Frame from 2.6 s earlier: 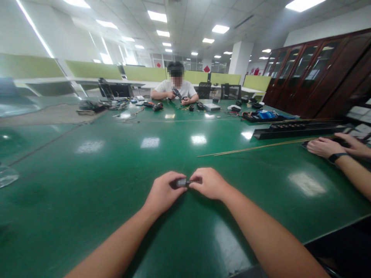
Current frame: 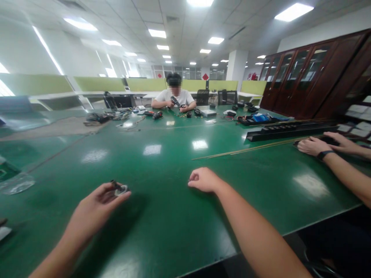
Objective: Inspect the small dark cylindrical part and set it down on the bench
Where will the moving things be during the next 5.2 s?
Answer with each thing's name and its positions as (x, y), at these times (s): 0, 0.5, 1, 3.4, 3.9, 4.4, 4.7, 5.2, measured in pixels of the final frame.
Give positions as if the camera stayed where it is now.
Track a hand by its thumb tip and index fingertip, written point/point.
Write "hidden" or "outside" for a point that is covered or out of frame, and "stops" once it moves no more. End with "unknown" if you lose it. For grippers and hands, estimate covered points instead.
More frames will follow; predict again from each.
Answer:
small dark cylindrical part with metal collar and shaft: (120, 189) (83, 217) outside hidden hidden hidden (152, 167) (163, 182)
right hand: (189, 185)/(190, 183) (186, 185)/(188, 183) (181, 193)/(184, 190) (181, 196)/(182, 192) (181, 196)/(182, 192) (179, 191)/(183, 188) (178, 188)/(183, 187) (177, 187)/(183, 184)

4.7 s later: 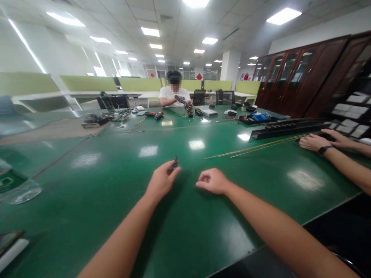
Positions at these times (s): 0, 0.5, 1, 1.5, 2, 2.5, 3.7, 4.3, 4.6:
small dark cylindrical part with metal collar and shaft: (174, 165) (185, 180) (186, 183) (183, 184) (185, 183) (188, 186) stops
left hand: (179, 170)/(177, 165) (190, 185)/(191, 174) (189, 189)/(191, 181) (187, 190)/(188, 183) (189, 188)/(190, 181) (192, 190)/(192, 186) stops
right hand: (196, 186)/(199, 185) (194, 185)/(199, 182) (196, 190)/(197, 184) (196, 195)/(193, 185) (197, 188)/(193, 180) (197, 189)/(194, 185) (197, 190)/(196, 188) stops

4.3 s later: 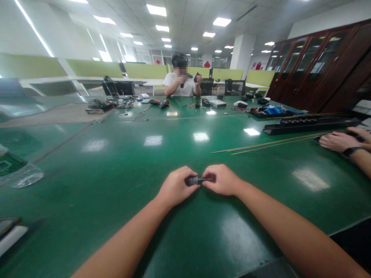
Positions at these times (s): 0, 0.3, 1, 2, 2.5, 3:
small dark cylindrical part with metal collar and shaft: (195, 181) (194, 181) (191, 178) (153, 174) (119, 205) outside
left hand: (197, 185)/(197, 179) (197, 184)/(197, 178) (195, 182)/(195, 175) (164, 178)/(156, 171) unknown
right hand: (205, 183)/(204, 181) (205, 183)/(205, 181) (209, 180)/(208, 178) (207, 179)/(206, 175) (207, 181)/(205, 178) (206, 191)/(204, 186)

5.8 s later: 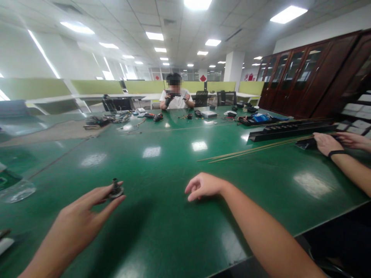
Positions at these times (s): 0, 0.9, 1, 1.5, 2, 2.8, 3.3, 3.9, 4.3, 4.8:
small dark cylindrical part with metal collar and shaft: (117, 191) (176, 193) (175, 193) (174, 194) (175, 193) (175, 193) (174, 193) (173, 192) stops
left hand: (131, 193)/(129, 183) (178, 198)/(181, 191) (177, 198)/(181, 193) (176, 198)/(181, 193) (178, 198)/(181, 192) (179, 198)/(182, 192) (178, 198)/(181, 192) (177, 197)/(180, 189) stops
right hand: (189, 203)/(186, 195) (187, 201)/(185, 191) (187, 201)/(185, 192) (185, 203)/(184, 193) (184, 200)/(181, 193) (185, 198)/(183, 194) (186, 196)/(184, 194) stops

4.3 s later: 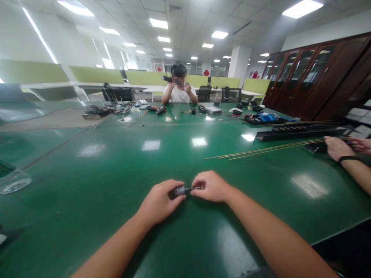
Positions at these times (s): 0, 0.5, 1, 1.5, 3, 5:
small dark cylindrical part with metal collar and shaft: (180, 191) (179, 191) (177, 189) (162, 174) (23, 266) (23, 266)
left hand: (183, 195)/(186, 187) (182, 195)/(185, 186) (180, 193)/(183, 185) (170, 176)/(165, 168) (163, 213)/(165, 199) unknown
right hand: (192, 194)/(193, 190) (193, 193)/(194, 190) (193, 192)/(195, 190) (193, 193)/(195, 191) (196, 199)/(196, 195) (306, 144)/(294, 151)

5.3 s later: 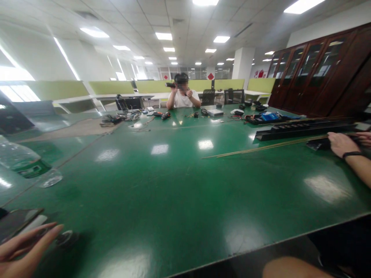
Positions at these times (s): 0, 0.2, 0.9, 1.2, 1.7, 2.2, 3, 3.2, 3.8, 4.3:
small dark cylindrical part with metal collar and shaft: (63, 238) (81, 223) (135, 178) (178, 177) (178, 188) stops
right hand: (335, 129)/(319, 142) (339, 122)/(333, 142) (177, 203)/(188, 197) (190, 184)/(196, 185) (190, 193)/(190, 193) (189, 196)/(189, 196) (189, 194)/(187, 185) (188, 195)/(186, 185) (190, 191)/(187, 186) (190, 190)/(187, 188)

